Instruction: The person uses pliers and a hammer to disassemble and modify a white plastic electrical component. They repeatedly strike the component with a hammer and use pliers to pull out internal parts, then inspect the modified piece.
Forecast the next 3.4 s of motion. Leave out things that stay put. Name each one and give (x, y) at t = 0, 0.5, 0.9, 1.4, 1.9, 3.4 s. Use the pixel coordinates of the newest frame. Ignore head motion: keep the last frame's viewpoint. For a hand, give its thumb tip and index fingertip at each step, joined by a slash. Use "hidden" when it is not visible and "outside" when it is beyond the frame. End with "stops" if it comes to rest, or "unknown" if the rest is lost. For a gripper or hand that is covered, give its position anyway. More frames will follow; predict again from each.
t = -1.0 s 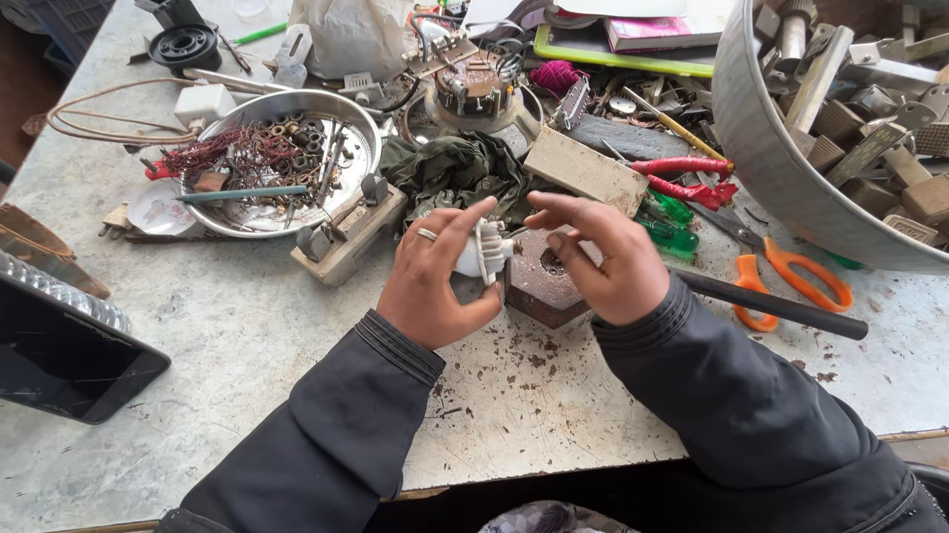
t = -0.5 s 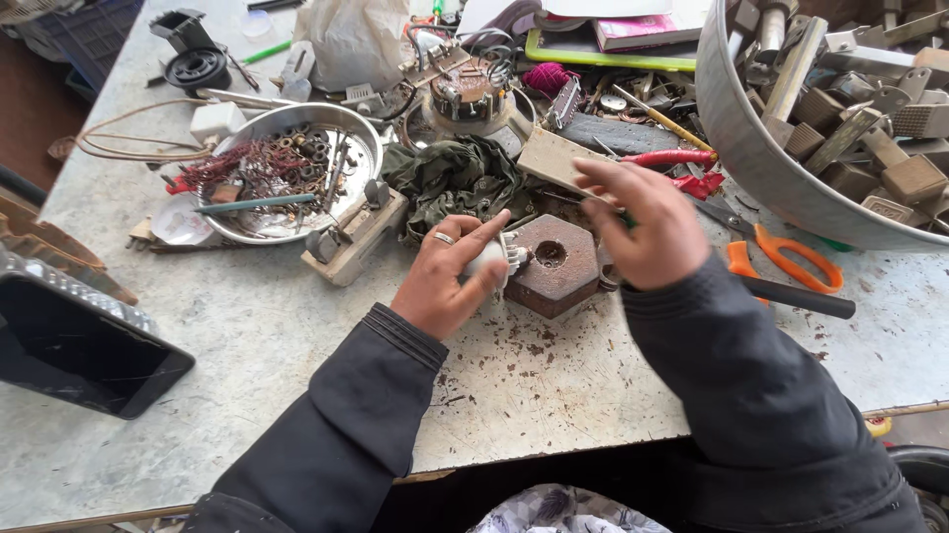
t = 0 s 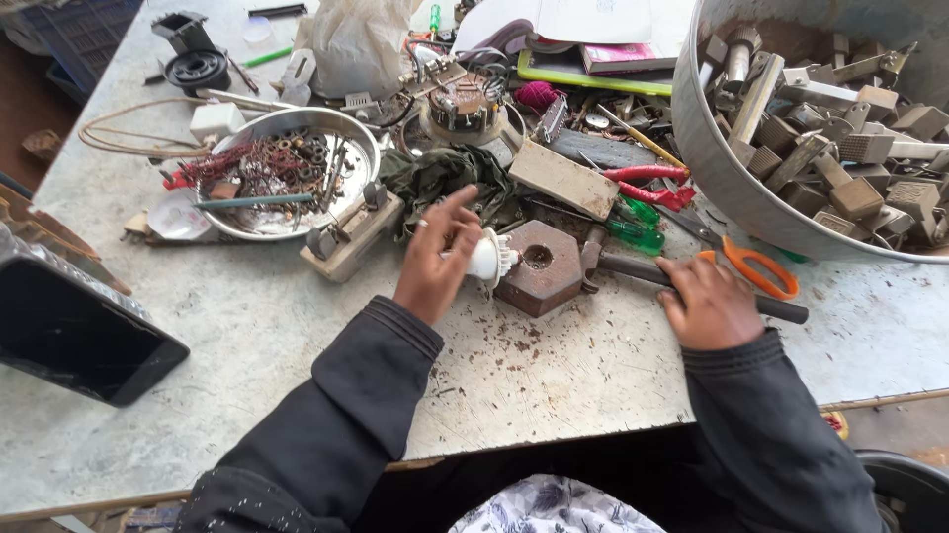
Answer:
white plastic electrical component: (489, 258) (476, 271) (474, 272) (474, 272) (474, 272) (456, 283)
red-handled pliers: (638, 184) (638, 184) (589, 177) (514, 167) (448, 200) (379, 312)
left hand: (477, 226)/(474, 189) (452, 211)/(475, 213) (456, 225)/(488, 209) (432, 227)/(461, 198) (429, 218)/(442, 201) (357, 304)/(373, 296)
right hand: (663, 297)/(663, 261) (649, 263)/(653, 231) (629, 171)/(638, 171) (544, 187)/(532, 163) (474, 234)/(466, 206) (470, 300)/(431, 257)

